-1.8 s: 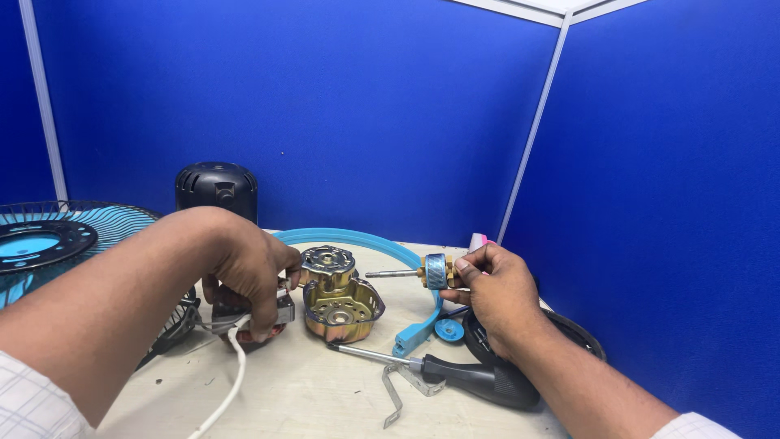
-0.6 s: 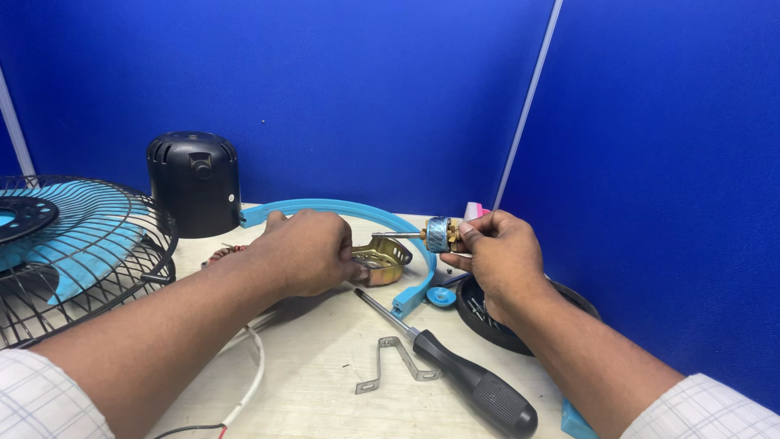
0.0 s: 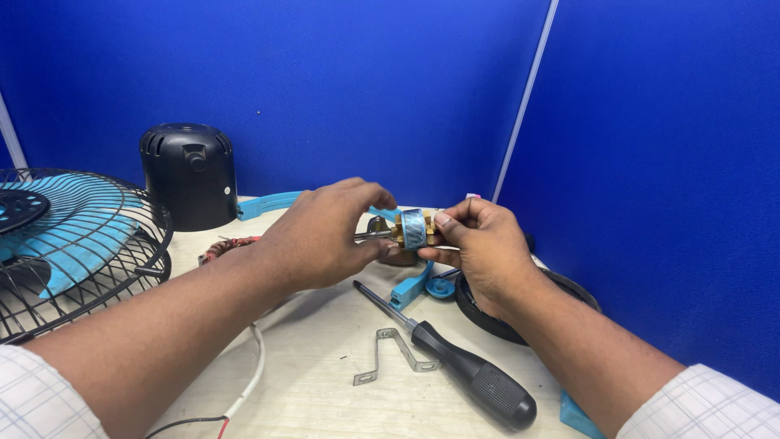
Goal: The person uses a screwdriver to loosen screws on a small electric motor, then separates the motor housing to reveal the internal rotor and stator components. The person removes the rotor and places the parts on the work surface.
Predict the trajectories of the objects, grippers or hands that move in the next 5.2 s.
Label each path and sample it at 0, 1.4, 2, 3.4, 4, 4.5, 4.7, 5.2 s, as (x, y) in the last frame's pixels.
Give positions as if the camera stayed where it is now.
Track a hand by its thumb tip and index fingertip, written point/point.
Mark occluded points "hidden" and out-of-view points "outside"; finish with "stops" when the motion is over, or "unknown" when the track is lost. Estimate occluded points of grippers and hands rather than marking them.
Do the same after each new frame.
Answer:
blue rotor with steel shaft: (413, 229) (435, 226) (436, 229) (369, 238) (357, 243) (369, 246) (366, 256) (366, 294)
small brass-colored star impeller: (397, 230) (354, 226) (333, 268) stops
small brass-colored star impeller: (431, 228) (453, 227) (453, 230) (413, 235) (382, 278) stops
left hand: (389, 247)/(391, 206) (352, 239)/(345, 228) (315, 278)/(332, 259) (369, 265)/(368, 224) (346, 268)/(351, 230) (362, 273)/(360, 235) (354, 280)/(357, 249) (359, 321)/(359, 276)
right hand: (440, 211)/(436, 222) (463, 213)/(455, 221) (462, 215)/(455, 222) (417, 230)/(414, 226) (414, 259)/(404, 252) (401, 273)/(406, 268) (406, 280)/(407, 272) (415, 270)/(418, 268)

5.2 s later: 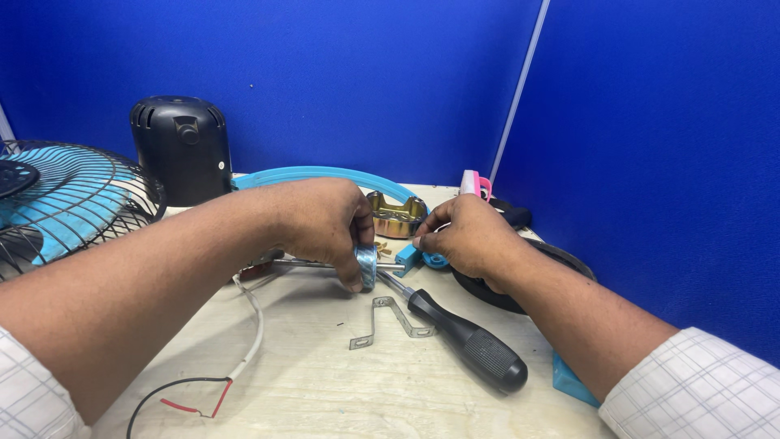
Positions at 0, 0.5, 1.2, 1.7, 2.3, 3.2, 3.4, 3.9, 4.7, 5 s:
stator with red windings and wires: (253, 263) (253, 263) (253, 263) (253, 263) (234, 244) (326, 187) (338, 201) (354, 211) (348, 196) (343, 193)
left hand: (359, 296)/(359, 252) (365, 283)/(361, 247) (359, 298)/(358, 259) (286, 218)/(287, 185) (277, 270)/(275, 229) (344, 131)/(340, 181) (350, 142)/(354, 192) (360, 133)/(370, 190) (349, 138)/(360, 199) (345, 138)/(357, 180)
right hand: (415, 246)/(419, 245) (414, 243)/(417, 247) (407, 240)/(407, 236) (383, 244)/(383, 243) (372, 267)/(376, 247) (388, 227)/(390, 221) (384, 219)/(376, 200) (372, 227)/(383, 208) (423, 191)/(419, 189) (429, 198)/(429, 190)

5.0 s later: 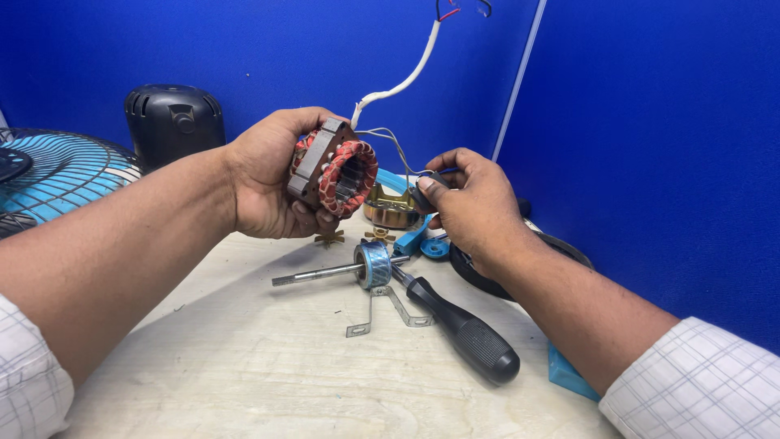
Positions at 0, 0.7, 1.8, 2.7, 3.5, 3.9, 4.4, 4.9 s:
stator with red windings and wires: (333, 168) (347, 180) (358, 178) (318, 137) (307, 133) (296, 151) (231, 190) (237, 212)
left hand: (340, 121)/(352, 163) (342, 104)/(361, 177) (344, 144)/(352, 179) (302, 126)/(340, 145) (286, 104)/(309, 126) (276, 118)/(288, 138) (207, 163)/(234, 183) (221, 201)/(219, 192)
right hand: (427, 182)/(426, 175) (395, 205)/(390, 183) (422, 183)/(408, 181) (399, 218)/(384, 213) (422, 203)/(412, 194) (410, 203)/(402, 195) (372, 230)/(366, 220) (388, 264)/(365, 237)

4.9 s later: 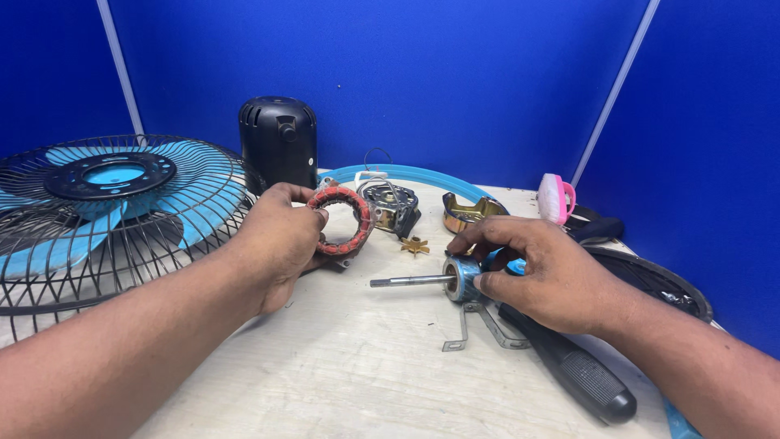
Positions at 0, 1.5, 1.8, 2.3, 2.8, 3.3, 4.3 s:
blue rotor with steel shaft: (462, 279) (450, 276) (438, 279) (433, 282) (431, 243) (437, 243) (411, 231)
left hand: (322, 212)/(319, 203) (407, 283)/(409, 252) (420, 296)/(410, 273) (407, 287)/(411, 285) (447, 292)/(435, 211) (456, 282)/(449, 211) (437, 253)/(420, 205)
right hand: (476, 283)/(452, 253) (466, 282)/(444, 252) (448, 288)/(431, 250) (448, 300)/(429, 250) (449, 262)/(442, 217) (458, 240)/(446, 231) (518, 276)/(500, 280)

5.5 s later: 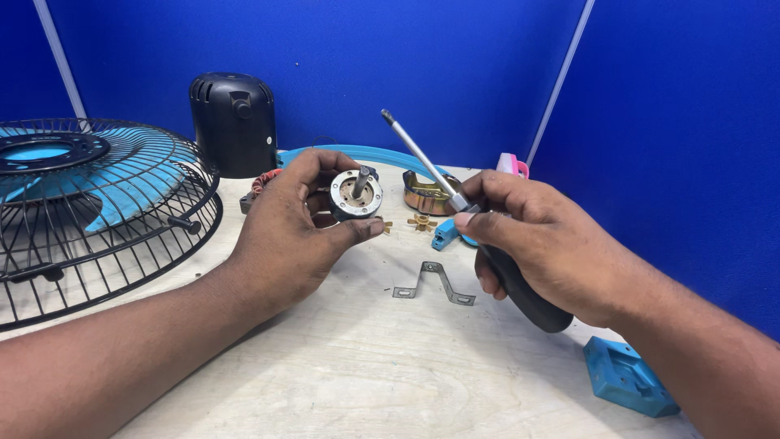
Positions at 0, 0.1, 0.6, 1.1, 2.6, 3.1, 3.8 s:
blue rotor with steel shaft: (356, 195) (355, 190) (334, 178) (322, 171) (329, 202) (325, 195) (331, 173)
black-handled screwdriver: (485, 239) (483, 244) (484, 270) (488, 267) (462, 282) (474, 257) (464, 244)
left hand: (383, 220)/(358, 168) (384, 216)/(356, 166) (353, 204)/(341, 151) (314, 147)/(336, 175) (303, 176)/(348, 202) (302, 171)/(337, 195) (348, 181)/(343, 151)
right hand: (464, 216)/(457, 223) (454, 227)/(449, 229) (453, 260)/(452, 266) (455, 259)/(450, 258) (432, 276)/(421, 247) (446, 261)/(438, 227) (446, 215)/(434, 221)

